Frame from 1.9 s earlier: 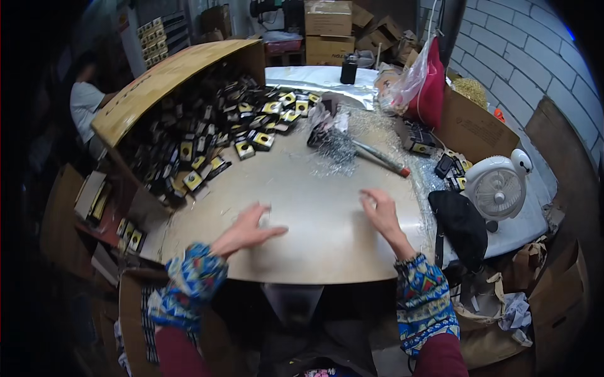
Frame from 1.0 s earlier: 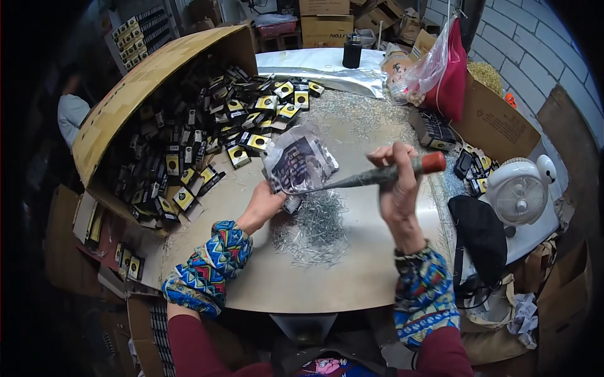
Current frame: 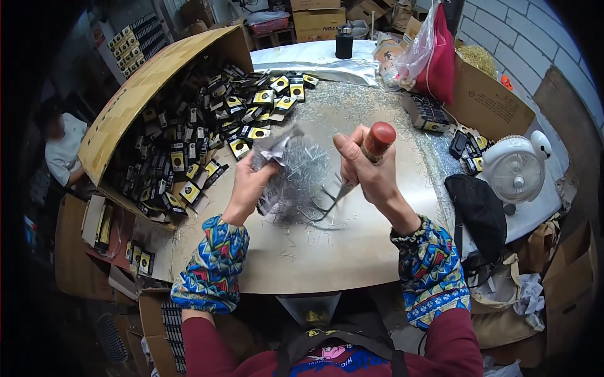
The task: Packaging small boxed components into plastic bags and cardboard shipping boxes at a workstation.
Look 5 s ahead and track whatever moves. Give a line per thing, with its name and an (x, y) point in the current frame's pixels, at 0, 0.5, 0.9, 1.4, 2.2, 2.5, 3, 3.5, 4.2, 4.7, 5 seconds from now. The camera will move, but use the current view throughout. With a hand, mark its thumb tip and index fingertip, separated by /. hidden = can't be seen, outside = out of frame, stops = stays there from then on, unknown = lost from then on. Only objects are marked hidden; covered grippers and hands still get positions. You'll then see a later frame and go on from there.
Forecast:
hand rake with red-tipped handle: (357, 172) (378, 138) (382, 108) (339, 120) (302, 138) (312, 113) (309, 108) (293, 114) (412, 166) (416, 173) (418, 179)
crumpled printed paper: (277, 170) (263, 106) (248, 114) (228, 109) (184, 108) (180, 114) (189, 129) (203, 128) (376, 145) stops
tangled clump of metal pins: (305, 170) (295, 127) (292, 129) (275, 163) (256, 140) (263, 144) (265, 145) (286, 171) (286, 171) (258, 176) (281, 166)
left hand: (277, 165)/(277, 147) (246, 111)/(249, 98) (231, 115)/(230, 105) (212, 114)/(209, 106) (182, 118)/(179, 106) (178, 124)/(174, 116) (189, 139)/(184, 131) (207, 134)/(204, 125) (279, 181)/(280, 163) (260, 177)/(252, 170) (281, 147)/(281, 146)
right hand: (335, 139)/(350, 154) (393, 98)/(387, 112) (393, 60)/(395, 68) (310, 78)/(321, 94) (299, 105)/(301, 116) (317, 71)/(322, 80) (303, 56)/(304, 69) (261, 106)/(283, 119) (427, 148)/(428, 155) (425, 176)/(416, 175) (310, 149)/(308, 147)

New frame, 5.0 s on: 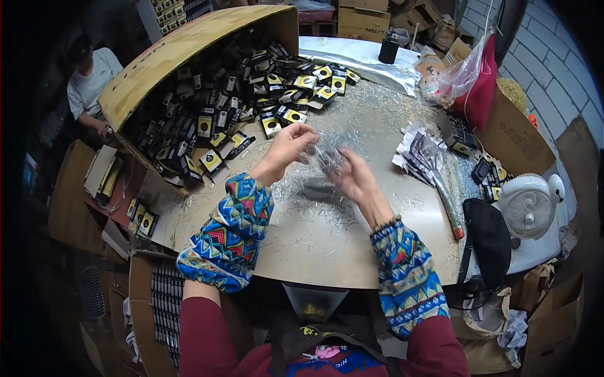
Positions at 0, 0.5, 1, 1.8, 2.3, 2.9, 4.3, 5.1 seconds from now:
tangled clump of metal pins: (327, 153) (307, 134) (332, 135) (323, 135) (329, 138) (350, 205) (350, 205) hidden
small black and yellow box: (211, 161) (211, 161) (211, 161) (211, 161) (210, 194) (216, 210) (222, 215) (258, 277)
left hand: (317, 136)/(316, 135) (290, 122)/(285, 113) (173, 171)/(144, 183) (166, 181)/(162, 184) (216, 212)/(197, 196) (333, 211)/(334, 195) (203, 218)/(225, 200) (270, 288)/(262, 266)
right hand: (343, 144)/(340, 142) (324, 123)/(319, 121) (339, 126)/(337, 123) (342, 106)/(335, 108) (344, 113)/(339, 116) (348, 157)/(350, 150) (378, 151)/(379, 147) (386, 199)/(389, 189)

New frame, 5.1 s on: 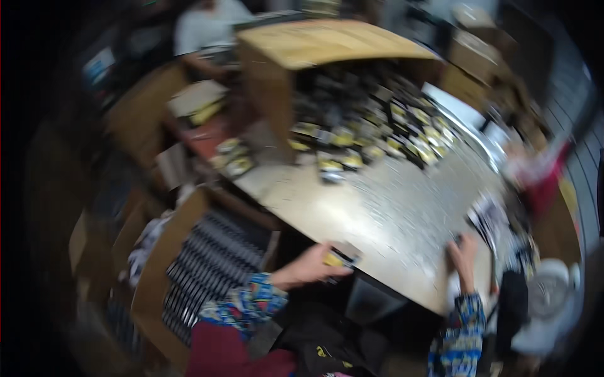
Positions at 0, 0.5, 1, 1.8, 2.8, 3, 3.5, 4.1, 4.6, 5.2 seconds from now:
small black and yellow box: (339, 258) (334, 288) (336, 314) (335, 327) (343, 330) (341, 330) (339, 334) (351, 322) (361, 316) (369, 305)
left hand: (349, 271)/(344, 251) (328, 272)/(335, 274) (334, 299)/(340, 297) (341, 317)/(342, 312) (346, 318)/(348, 312) (344, 318)/(346, 312) (343, 323)/(343, 317) (355, 330)/(349, 311) (365, 327)/(361, 296) (370, 316)/(366, 288)
right hand: (452, 244)/(456, 236) (481, 205)/(479, 207) (480, 220)/(479, 218) (410, 264)/(411, 251) (399, 259)/(406, 239) (413, 251)/(415, 233) (363, 293)/(370, 273) (352, 328)/(346, 320) (366, 311)/(364, 310) (377, 310)/(386, 300)

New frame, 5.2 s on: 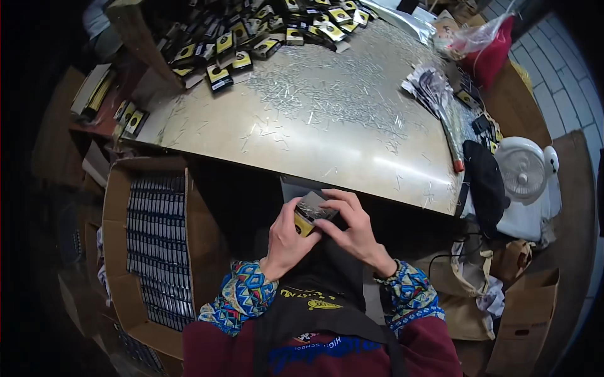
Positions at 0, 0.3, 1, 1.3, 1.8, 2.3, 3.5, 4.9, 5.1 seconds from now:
small black and yellow box: (310, 216) (309, 223) (295, 211) (296, 213) (307, 212) (306, 219) (304, 213) (369, 161) (293, 144)
left hand: (318, 228)/(299, 197) (317, 228)/(305, 199) (315, 218)/(287, 188) (315, 222)/(290, 192) (318, 227)/(294, 188) (316, 227)/(298, 193) (315, 222)/(290, 188) (331, 172)/(314, 148) (297, 145)/(291, 134)
right hand: (321, 220)/(325, 204) (314, 215)/(313, 206) (318, 206)/(318, 202) (313, 215)/(310, 201) (331, 196)/(328, 190) (311, 222)/(312, 205) (322, 205)/(311, 194) (387, 162)/(389, 145) (345, 159)/(343, 144)

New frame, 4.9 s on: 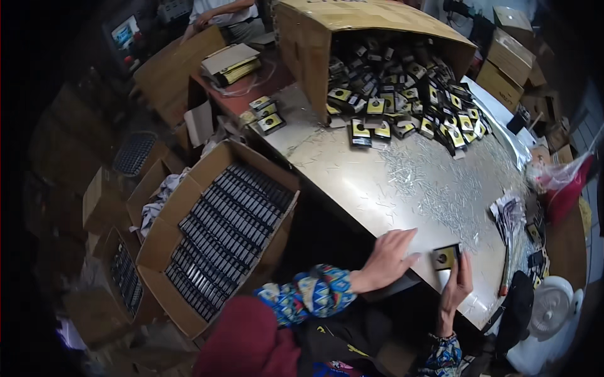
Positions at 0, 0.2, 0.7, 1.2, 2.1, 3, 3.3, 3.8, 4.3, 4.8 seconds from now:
small black and yellow box: (445, 257) (404, 220) (275, 127) (288, 130) (268, 120) stops
small black and yellow box: (360, 132) (360, 132) (360, 132) (360, 132) (360, 132) (345, 239) (334, 289) (347, 306) (337, 298) (357, 283)
left hand: (416, 254)/(413, 230) (403, 221)/(399, 210) (276, 118)/(266, 123) (290, 131)/(279, 118) (332, 135)/(349, 125) (343, 222)/(351, 222) (337, 276)/(341, 272) (351, 296)/(357, 291) (339, 308)/(338, 281) (361, 299)/(355, 261)
right hand: (456, 263)/(464, 251) (428, 248)/(432, 235) (425, 251)/(425, 242) (424, 251)/(424, 242) (413, 243)/(416, 232) (414, 231)/(420, 214) (407, 225)/(423, 208) (399, 283)/(396, 265) (362, 304)/(364, 291) (372, 294)/(380, 284)

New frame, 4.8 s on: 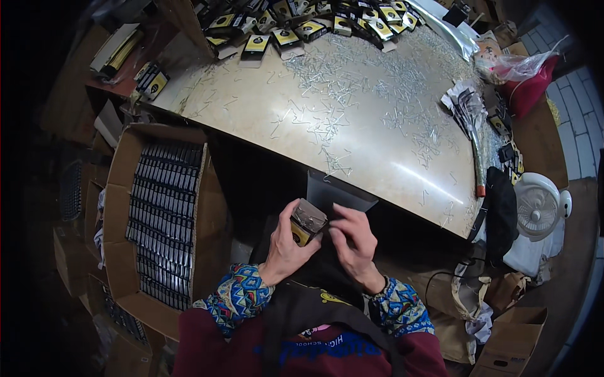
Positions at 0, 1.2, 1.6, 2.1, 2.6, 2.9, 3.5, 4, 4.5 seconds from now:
small black and yellow box: (306, 224) (311, 211) (263, 144) (209, 111) (169, 86) stops
small black and yellow box: (255, 47) (255, 47) (255, 47) (265, 53) (279, 126) (273, 222) (309, 245) (310, 239) (312, 231)
left hand: (319, 239)/(296, 199) (317, 218)/(306, 196) (270, 155)/(253, 129) (255, 58)/(275, 47) (280, 112)/(285, 112) (273, 209)/(276, 204) (320, 249)/(313, 229) (316, 249)/(307, 227) (321, 242)/(310, 205)
right hand: (327, 232)/(332, 219) (319, 216)/(321, 204) (323, 204)/(319, 187) (311, 113)/(315, 94) (367, 145)/(371, 126) (349, 137)/(355, 116) (355, 210)/(344, 195) (315, 257)/(306, 240) (328, 234)/(329, 226)

